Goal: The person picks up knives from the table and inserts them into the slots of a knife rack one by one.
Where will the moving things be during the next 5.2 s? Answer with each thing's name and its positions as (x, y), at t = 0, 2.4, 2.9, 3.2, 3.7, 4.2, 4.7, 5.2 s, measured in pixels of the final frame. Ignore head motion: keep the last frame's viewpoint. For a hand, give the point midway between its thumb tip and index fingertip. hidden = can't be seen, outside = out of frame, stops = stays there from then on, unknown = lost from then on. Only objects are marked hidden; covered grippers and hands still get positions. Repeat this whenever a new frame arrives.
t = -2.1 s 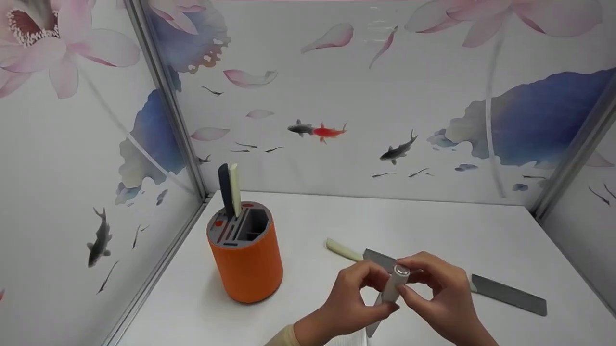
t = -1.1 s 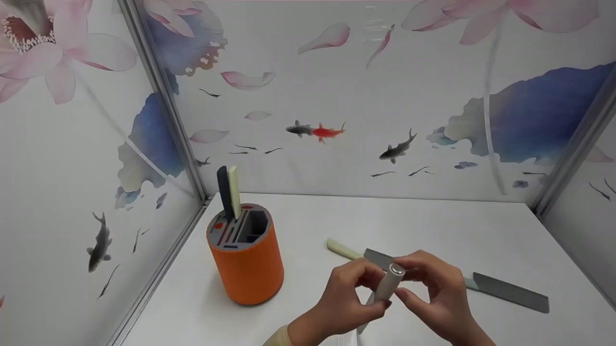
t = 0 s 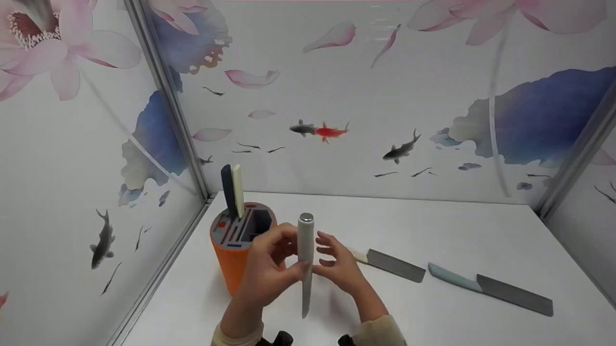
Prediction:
white-handled knife: (306, 258) (200, 193) (212, 199) (218, 203) (223, 206) (223, 206) (224, 213) (224, 213)
left hand: (314, 249) (205, 189) (217, 199) (224, 204) (229, 206) (225, 209) (215, 216) (227, 234)
right hand: (317, 247) (274, 253) (277, 255) stops

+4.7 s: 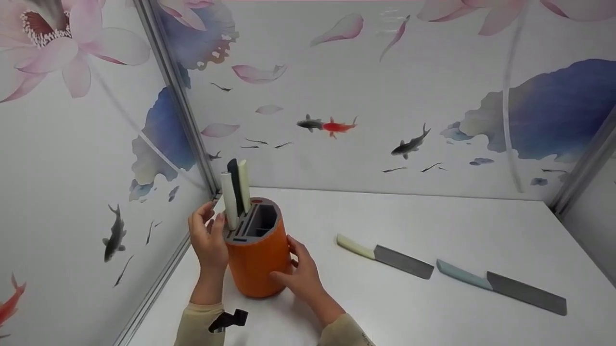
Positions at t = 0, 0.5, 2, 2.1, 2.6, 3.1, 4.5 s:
light blue-handled knife: (492, 284) (492, 284) (492, 284) (492, 284) (500, 286) (499, 285) (454, 256)
left hand: (222, 211) (235, 229) (245, 234) stops
right hand: (283, 251) (286, 253) (427, 245) (435, 250) (456, 268) (458, 271) (455, 234)

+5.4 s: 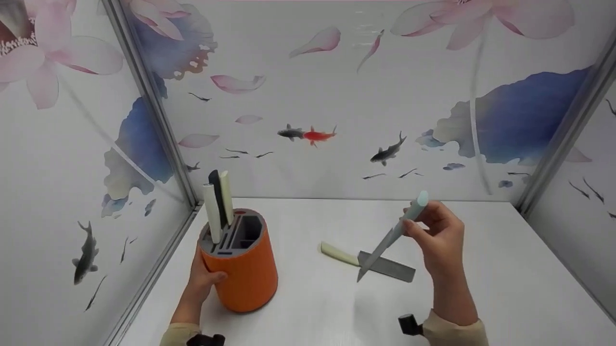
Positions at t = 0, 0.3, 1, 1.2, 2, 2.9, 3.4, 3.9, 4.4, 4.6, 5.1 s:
light blue-handled knife: (389, 240) (356, 218) (282, 198) (274, 201) (257, 206) (237, 209) stops
right hand: (410, 215) (381, 197) (313, 187) (302, 190) (277, 192) (243, 204) (288, 221) (326, 239) (338, 246) (338, 248) (342, 254)

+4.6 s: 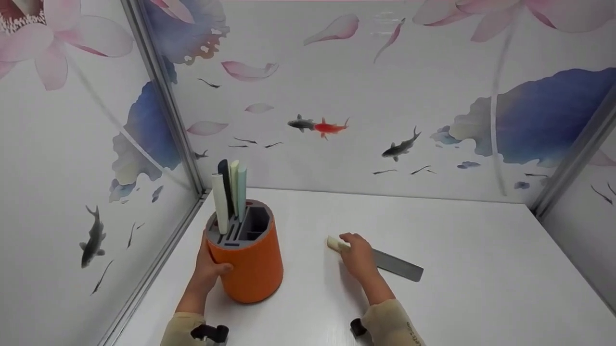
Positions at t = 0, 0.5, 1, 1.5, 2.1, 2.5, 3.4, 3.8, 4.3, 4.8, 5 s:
cream-handled cleaver: (372, 257) (375, 260) (379, 266) (379, 266) (371, 260) (354, 250) (346, 235) (347, 234) (345, 235) (340, 205) (329, 202)
right hand: (345, 244) (349, 249) (351, 255) (350, 255) (342, 251) (333, 239) (349, 218) (350, 217) (350, 216) (354, 190) (348, 187)

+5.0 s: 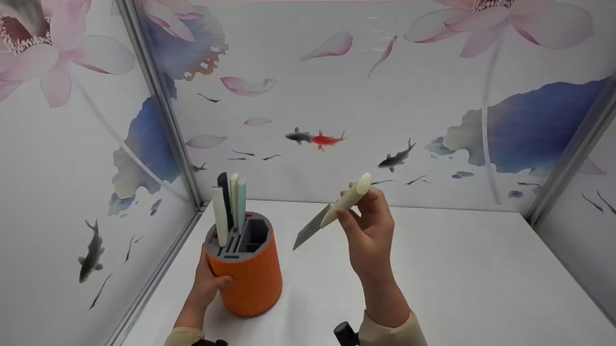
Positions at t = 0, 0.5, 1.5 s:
cream-handled cleaver: (327, 215) (287, 216) (252, 207)
right hand: (345, 199) (313, 202) (258, 190)

